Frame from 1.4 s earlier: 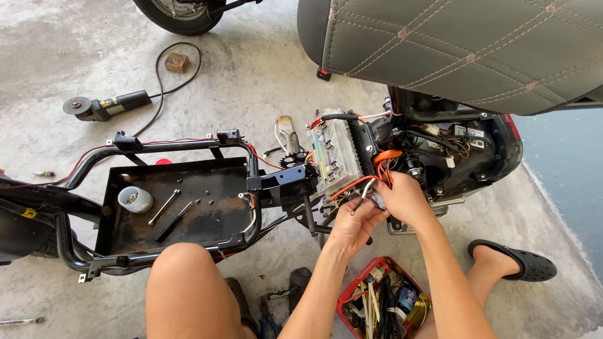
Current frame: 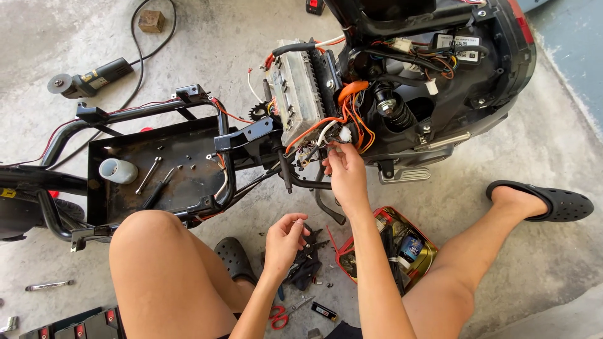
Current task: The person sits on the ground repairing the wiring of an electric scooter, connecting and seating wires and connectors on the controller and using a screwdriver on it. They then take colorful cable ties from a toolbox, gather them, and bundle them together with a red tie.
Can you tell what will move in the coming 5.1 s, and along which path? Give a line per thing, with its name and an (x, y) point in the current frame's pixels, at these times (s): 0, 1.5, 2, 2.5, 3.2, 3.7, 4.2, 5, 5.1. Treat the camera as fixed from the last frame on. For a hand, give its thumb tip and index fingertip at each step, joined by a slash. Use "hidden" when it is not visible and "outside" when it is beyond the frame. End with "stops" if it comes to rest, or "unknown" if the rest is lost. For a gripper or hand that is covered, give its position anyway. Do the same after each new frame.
left hand: (301, 220)/(308, 217) (306, 225)/(313, 223) (307, 226)/(315, 224) (311, 225)/(318, 224) stops
right hand: (330, 149)/(325, 145) (323, 149)/(327, 146) (320, 154)/(327, 145) (332, 141)/(335, 144) (335, 147)/(338, 145) (329, 148)/(337, 141) (335, 145)/(338, 141) (340, 138)/(340, 137) (340, 137)/(341, 138)

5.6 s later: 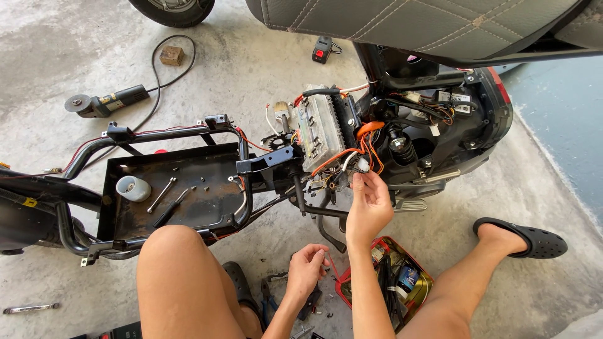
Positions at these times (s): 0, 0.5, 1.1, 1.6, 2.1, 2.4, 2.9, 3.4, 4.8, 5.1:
orange and white wire bundle with connectors: (364, 154) (366, 153) (370, 154) (394, 162) (423, 151) (426, 149) (442, 151) (472, 148) (465, 144) (457, 146)
left hand: (321, 250)/(328, 250) (321, 250)/(328, 250) (321, 253)/(327, 253) (350, 173)/(345, 157) (352, 130)/(344, 127) (352, 130)/(347, 126) (374, 143)/(369, 126) (375, 138)/(367, 132) (373, 118)/(375, 118) (372, 123)/(372, 117)
right hand: (356, 177)/(365, 170) (356, 174)/(365, 161) (361, 162)/(366, 161) (361, 181)/(369, 176) (390, 199)/(391, 192) (388, 215)/(388, 205) (370, 168)/(373, 160) (413, 152)/(409, 150) (416, 161)/(412, 157) (404, 166)/(401, 162)

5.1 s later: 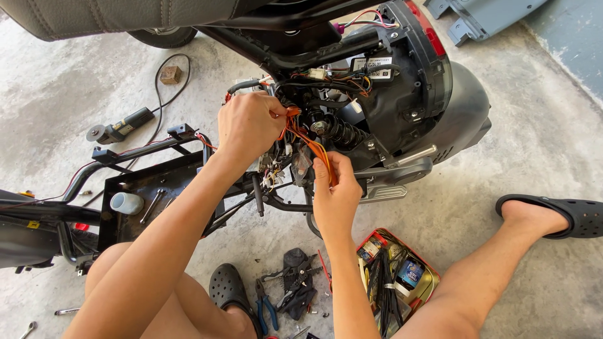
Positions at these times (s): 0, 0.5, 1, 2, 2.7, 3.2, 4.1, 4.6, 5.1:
orange and white wire bundle with connectors: (303, 139) (301, 144) (305, 153) (300, 158) stops
left hand: (280, 119)/(282, 113) (287, 115)/(287, 112) (301, 120)/(302, 111) (302, 99)/(302, 106) (273, 111)/(287, 90) (280, 106)/(283, 94) (275, 116)/(280, 106) (286, 104)/(292, 89) (295, 107)/(304, 100)
right hand: (318, 162)/(322, 157) (305, 171)/(320, 152) (292, 162)/(318, 134) (284, 250)/(293, 235) (350, 247)/(355, 236) (347, 246)/(351, 235) (351, 245)/(355, 234) (375, 254)/(380, 243) (373, 248)/(377, 239)

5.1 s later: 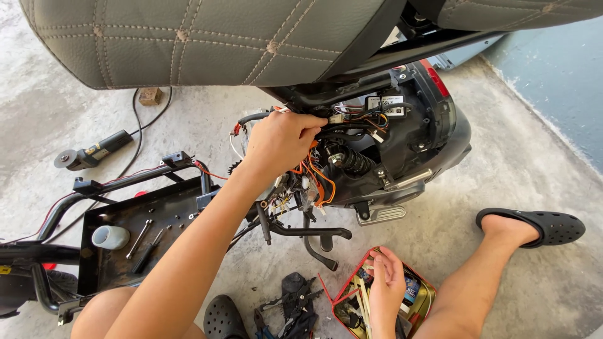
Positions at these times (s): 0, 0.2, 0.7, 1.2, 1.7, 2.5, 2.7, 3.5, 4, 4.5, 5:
orange and white wire bundle with connectors: (315, 174) (315, 174) (315, 174) (315, 174) (315, 174) (315, 174) (315, 174) (297, 172) (299, 172) (301, 170) (288, 173)
left hand: (316, 130)/(322, 122) (318, 127)/(323, 117) (283, 169)/(291, 148) (242, 248)/(250, 228) (217, 289)/(230, 266) (213, 294)/(228, 276) (214, 298)/(228, 284) (217, 302)/(231, 288) (218, 301)/(231, 287) (221, 303)/(231, 290) (226, 304)/(234, 293)
right hand: (379, 258)/(380, 249) (375, 236)/(378, 221) (363, 139)/(352, 144) (360, 137)/(352, 148) (353, 152)/(358, 150) (335, 168)/(333, 129) (336, 183)/(335, 159) (305, 180)/(315, 172) (293, 195)/(295, 191) (306, 181)/(303, 185) (308, 186)/(302, 188)

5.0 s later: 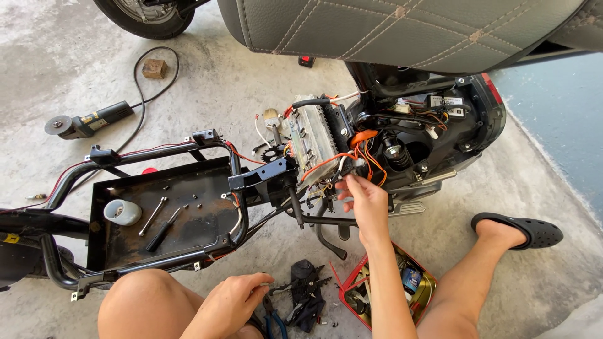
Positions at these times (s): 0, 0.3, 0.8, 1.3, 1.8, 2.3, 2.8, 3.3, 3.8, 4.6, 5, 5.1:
orange and white wire bundle with connectors: (360, 161) (364, 166) (364, 166) (368, 173) (366, 176) (369, 173) (361, 171) (364, 176) stops
left hand: (266, 288)/(271, 278) (266, 287)/(270, 277) (290, 263)/(293, 254) (349, 183)/(329, 178) (339, 170)/(335, 171) (348, 164)/(347, 167) (334, 159)/(321, 156) (353, 170)/(347, 166) (346, 168)/(346, 169) (348, 170)/(338, 170) (328, 159)/(328, 161) (331, 163)/(332, 163)
right hand: (351, 176)/(342, 177) (350, 207)/(343, 194) (504, 214)/(491, 202) (539, 220)/(521, 211) (547, 226)/(524, 217) (341, 243)/(334, 223) (339, 214)/(359, 186) (348, 202)/(350, 173) (349, 199)/(350, 171) (338, 202)/(324, 195) (337, 186)/(321, 176) (337, 186)/(321, 174)

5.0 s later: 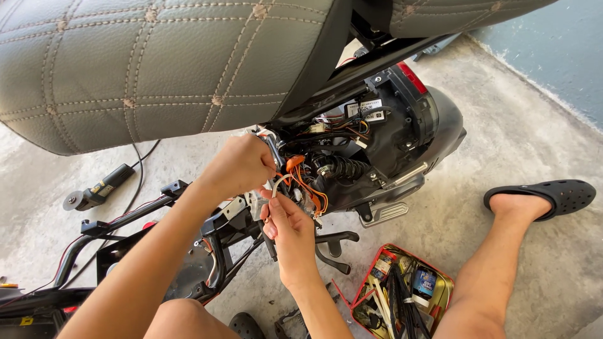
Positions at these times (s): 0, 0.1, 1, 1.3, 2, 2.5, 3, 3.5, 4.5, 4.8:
orange and white wire bundle with connectors: (300, 186) (300, 185) (301, 181) (306, 177) (302, 180) (301, 181) (294, 180) (289, 177) (289, 176) (303, 174)
left hand: (267, 173)/(270, 175) (270, 177)/(273, 176) (289, 181)/(281, 173) (285, 174)/(285, 169) (282, 212)/(265, 177) (256, 204)/(250, 195) (252, 186)/(252, 180) (239, 179)/(248, 181) (236, 199)/(241, 190) (223, 201)/(232, 194)
right hand: (272, 201)/(260, 192) (272, 200)/(259, 191) (309, 207)/(306, 195) (298, 200)/(301, 177) (302, 203)/(296, 174) (302, 203)/(297, 175) (305, 184)/(303, 177) (298, 180)/(296, 169) (303, 176)/(299, 166) (307, 176)/(302, 165)

